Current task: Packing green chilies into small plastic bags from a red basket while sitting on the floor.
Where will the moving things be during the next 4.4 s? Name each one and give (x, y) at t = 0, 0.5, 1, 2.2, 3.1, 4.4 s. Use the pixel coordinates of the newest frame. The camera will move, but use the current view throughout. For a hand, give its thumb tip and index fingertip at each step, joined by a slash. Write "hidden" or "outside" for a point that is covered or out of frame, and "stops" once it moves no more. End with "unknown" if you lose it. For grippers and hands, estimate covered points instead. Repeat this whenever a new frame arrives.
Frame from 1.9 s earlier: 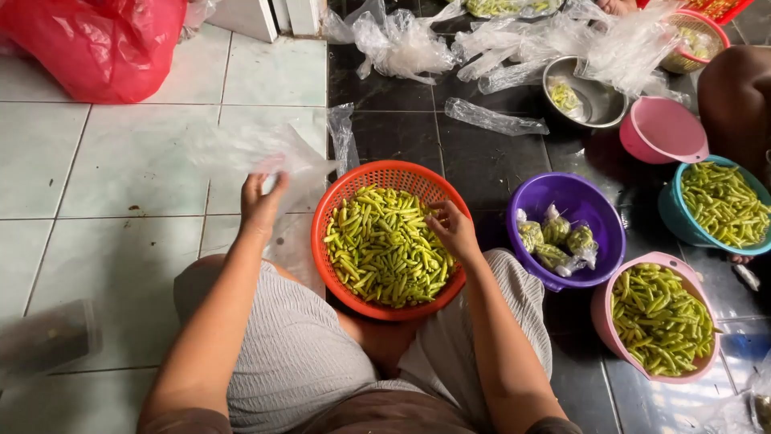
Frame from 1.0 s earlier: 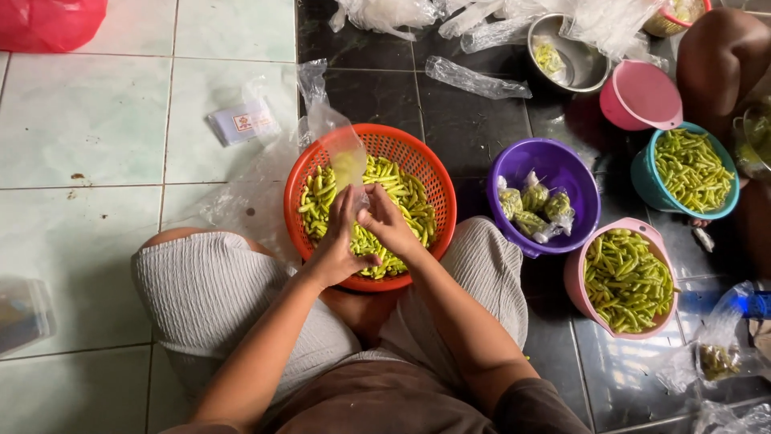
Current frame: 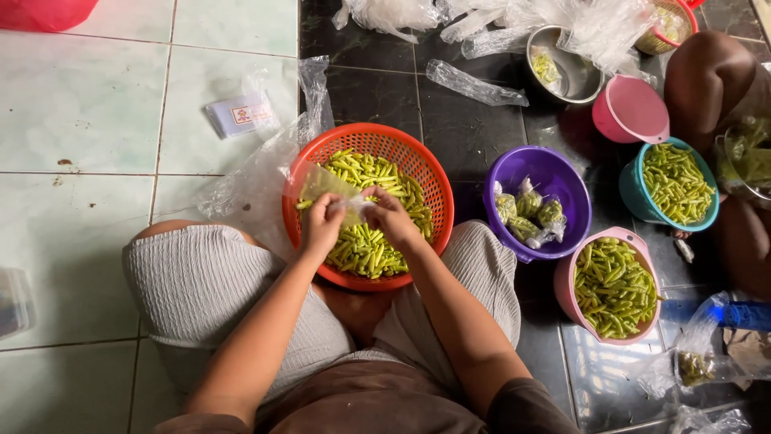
small clear plastic bag: (334, 195) (335, 197) (343, 182) (355, 210) (361, 207) (353, 195)
left hand: (345, 209)/(344, 203) (343, 211)/(341, 206) (346, 217)/(351, 211) (354, 218)/(350, 220) (365, 238)/(368, 231) (353, 219)/(358, 214)
right hand: (365, 207)/(359, 192) (360, 212)/(363, 200) (358, 218)/(358, 198) (362, 212)/(363, 192) (381, 214)/(378, 208) (387, 222)/(407, 208)

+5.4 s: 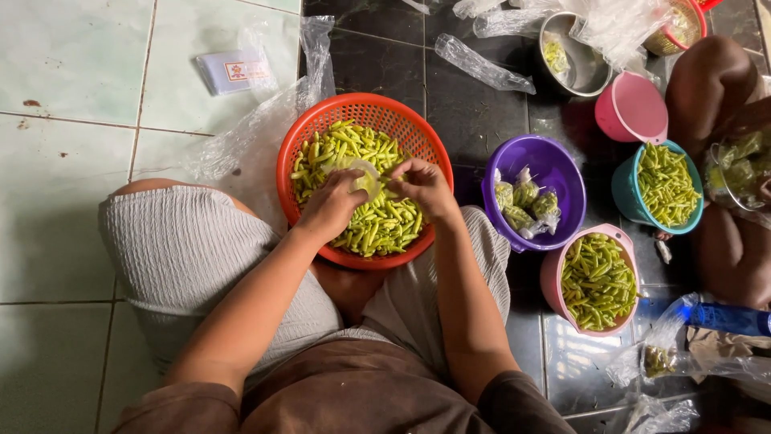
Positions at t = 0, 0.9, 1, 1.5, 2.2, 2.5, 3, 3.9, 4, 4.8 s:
small clear plastic bag: (360, 178) (355, 175) (355, 175) (357, 171) (358, 170) (364, 173) (359, 171) (351, 158) stops
left hand: (364, 199)/(367, 196) (366, 201)/(365, 195) (366, 201)/(366, 196) (360, 191)/(358, 188) (361, 184)/(356, 186) (365, 192)/(364, 190) (368, 196)/(366, 194) (352, 178)/(353, 179) stops
right hand: (386, 184)/(390, 173) (378, 184)/(373, 174) (377, 189)/(373, 179) (386, 174)/(382, 157) (383, 220)/(377, 192) (389, 198)/(386, 186) (371, 179)/(370, 171) (367, 202)/(374, 174) (360, 211)/(371, 176) (376, 214)/(371, 194)

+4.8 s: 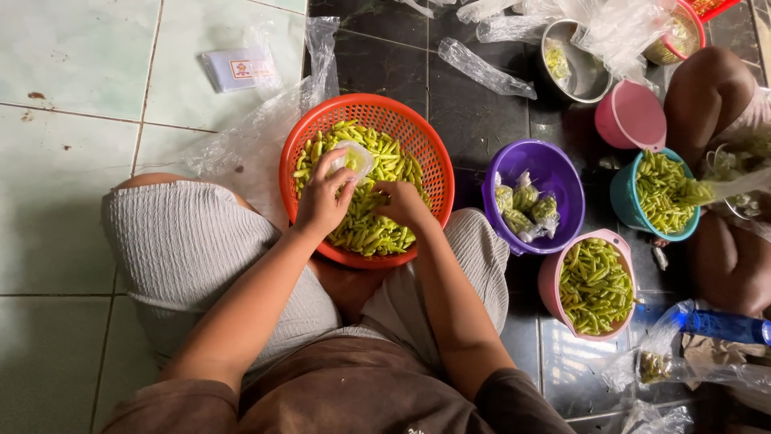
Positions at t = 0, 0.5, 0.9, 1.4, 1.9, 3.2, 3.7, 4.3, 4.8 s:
small clear plastic bag: (353, 160) (363, 173) (363, 174) (363, 175) (352, 162) (363, 169) (358, 173) (362, 166) (351, 153)
left hand: (353, 181)/(352, 181) (366, 196)/(366, 195) (371, 196)/(370, 194) (366, 193)/(366, 196) (356, 179)/(354, 182) (362, 188)/(363, 189) (368, 193)/(369, 196) (361, 183)/(362, 185) (353, 175)/(349, 176)
right hand: (375, 215)/(371, 195) (381, 187)/(384, 162) (387, 185)/(381, 170) (382, 179)/(373, 162) (377, 233)/(373, 200) (406, 166)/(408, 155) (369, 185)/(366, 164) (401, 157)/(400, 150) (353, 225)/(366, 182)

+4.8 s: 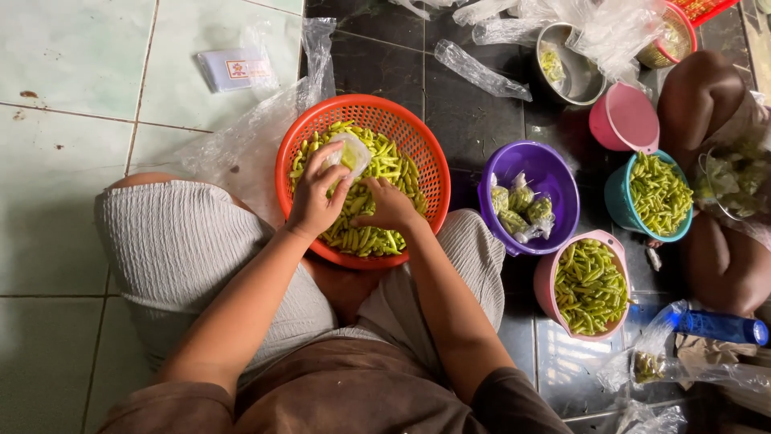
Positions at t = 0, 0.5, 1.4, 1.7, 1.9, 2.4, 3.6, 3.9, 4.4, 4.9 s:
small clear plastic bag: (349, 154) (347, 151) (365, 169) (371, 174) (374, 177) (370, 183) (343, 154) (336, 143) (338, 146) (356, 161)
handful of green chilies: hidden hidden (405, 176) (421, 165) (390, 163) (376, 183) hidden hidden hidden hidden
left hand: (352, 176)/(347, 177) (348, 171)/(344, 177) (362, 188)/(358, 191) (367, 193)/(363, 193) (371, 200)/(367, 201) (368, 199)/(366, 201) (352, 177)/(350, 178) (340, 164)/(339, 166) (343, 166)/(339, 169) (357, 181)/(355, 182)
right hand: (351, 226)/(364, 182) (354, 215)/(351, 196) (416, 155)/(397, 156) (446, 142)/(429, 140) (417, 142)/(402, 138) (410, 156)/(386, 154) (368, 178)/(375, 162) (338, 208)/(347, 172) (330, 227)/(338, 201) (389, 173)/(382, 164)

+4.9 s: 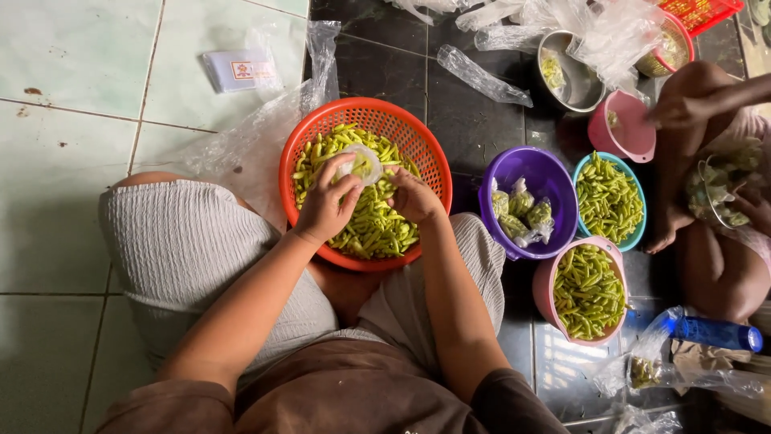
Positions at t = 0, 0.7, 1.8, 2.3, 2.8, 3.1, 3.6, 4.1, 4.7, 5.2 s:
right hand: (392, 178)/(385, 169) (401, 165)/(385, 165) (383, 208)/(371, 193) (407, 167)/(410, 151) (374, 191)/(368, 160) (375, 179)/(370, 162) (412, 162)/(398, 151) (412, 154)/(402, 140) (360, 231)/(351, 218) (395, 157)/(401, 155)

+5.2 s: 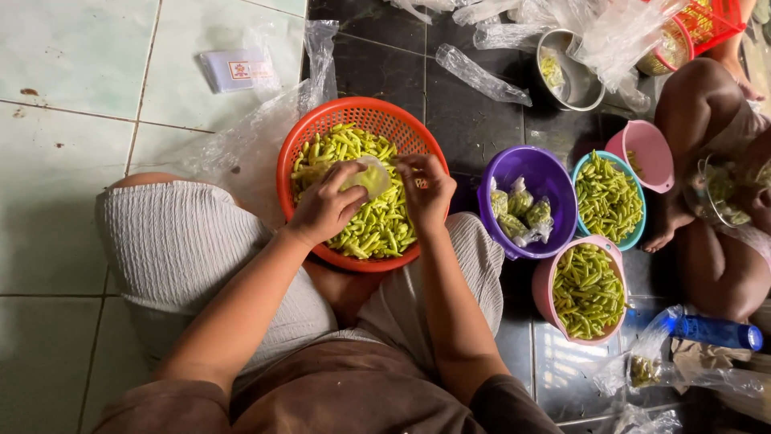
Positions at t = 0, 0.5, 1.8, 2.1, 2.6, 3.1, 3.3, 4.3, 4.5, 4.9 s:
small clear plastic bag: (366, 178) (372, 194) (374, 239) (361, 244) (336, 246) (355, 205) (312, 206) (354, 214) stops
left hand: (367, 195)/(363, 195) (380, 196)/(366, 186) (370, 261)/(369, 277) (349, 269)/(338, 294) (344, 262)/(324, 246) (315, 202)/(336, 223) (307, 190)/(316, 196) (331, 207)/(348, 211) (333, 210)/(347, 212) (338, 213)/(351, 216)
right hand: (394, 161)/(400, 159) (349, 209)/(371, 153) (419, 195)/(407, 194) (477, 171)/(465, 168) (343, 245)/(343, 225) (331, 231)/(336, 224) (323, 237)/(329, 230) (350, 198)/(355, 191) (346, 211)/(353, 198) (348, 195)/(355, 190)

